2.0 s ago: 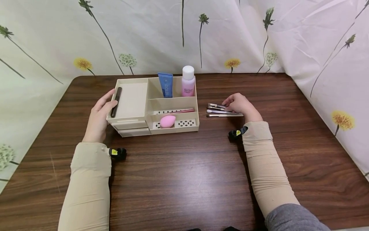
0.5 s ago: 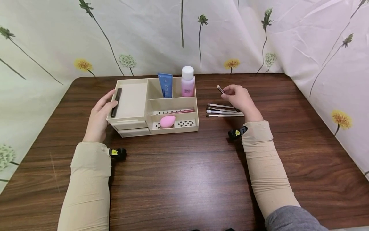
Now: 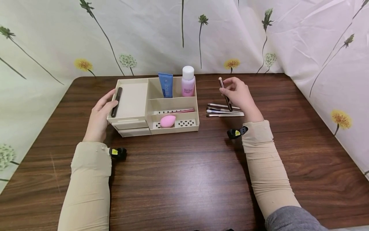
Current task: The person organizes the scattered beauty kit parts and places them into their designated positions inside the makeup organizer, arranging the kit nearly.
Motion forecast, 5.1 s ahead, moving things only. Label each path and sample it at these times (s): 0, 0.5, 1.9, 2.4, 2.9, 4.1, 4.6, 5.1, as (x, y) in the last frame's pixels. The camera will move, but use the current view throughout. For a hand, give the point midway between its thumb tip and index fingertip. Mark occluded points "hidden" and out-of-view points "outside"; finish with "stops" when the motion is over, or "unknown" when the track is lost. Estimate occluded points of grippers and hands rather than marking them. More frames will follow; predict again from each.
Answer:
thick dark brown makeup brush: (225, 94) (218, 92) (202, 94) (199, 95) (195, 96) (180, 104) (170, 102) (158, 100)
right hand: (214, 86) (208, 82) (192, 85) (189, 86) (186, 87) (170, 97) (160, 94) (147, 91)

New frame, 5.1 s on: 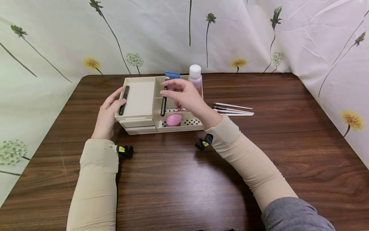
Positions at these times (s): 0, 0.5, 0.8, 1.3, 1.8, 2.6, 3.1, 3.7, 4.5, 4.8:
thick dark brown makeup brush: (165, 98) (154, 96) (151, 96) (149, 97) (146, 99) (132, 99) stops
right hand: (154, 89) (143, 88) (141, 88) (138, 89) (137, 88) (148, 92) (168, 93) (183, 92) (202, 84) (209, 82)

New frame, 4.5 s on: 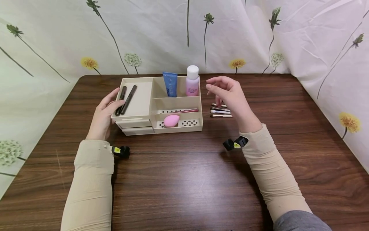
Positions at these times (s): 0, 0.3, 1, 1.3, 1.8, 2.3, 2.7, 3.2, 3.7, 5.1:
right hand: (199, 85) (206, 83) (220, 87) (222, 89) (223, 93) (223, 97) (223, 100) (221, 104) (220, 106) (219, 107)

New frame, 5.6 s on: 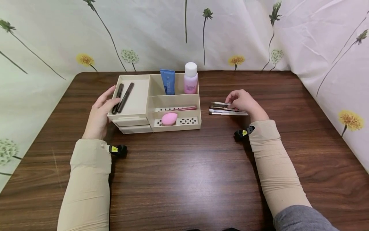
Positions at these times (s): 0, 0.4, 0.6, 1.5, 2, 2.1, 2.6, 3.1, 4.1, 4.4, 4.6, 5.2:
cream white makeup brush: (228, 104) (227, 97) (226, 91) (226, 89) (221, 89) (218, 89) (210, 93) (203, 97) (170, 101) (161, 98) (155, 95) (147, 94)
right hand: (220, 105) (218, 99) (217, 94) (215, 83) (211, 82) (209, 82) (200, 85) (192, 90) (159, 93) (149, 89) (144, 87) (135, 85)

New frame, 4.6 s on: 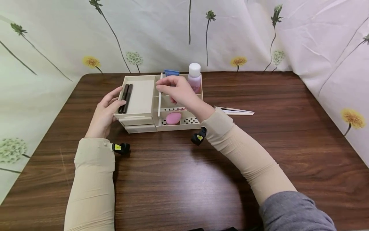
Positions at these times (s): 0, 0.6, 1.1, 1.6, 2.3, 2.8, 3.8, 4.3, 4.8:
cream white makeup brush: (160, 95) (152, 94) stops
right hand: (149, 87) (140, 85) (138, 85) (140, 86) (156, 89) (170, 94) (197, 95) (210, 93) (216, 95)

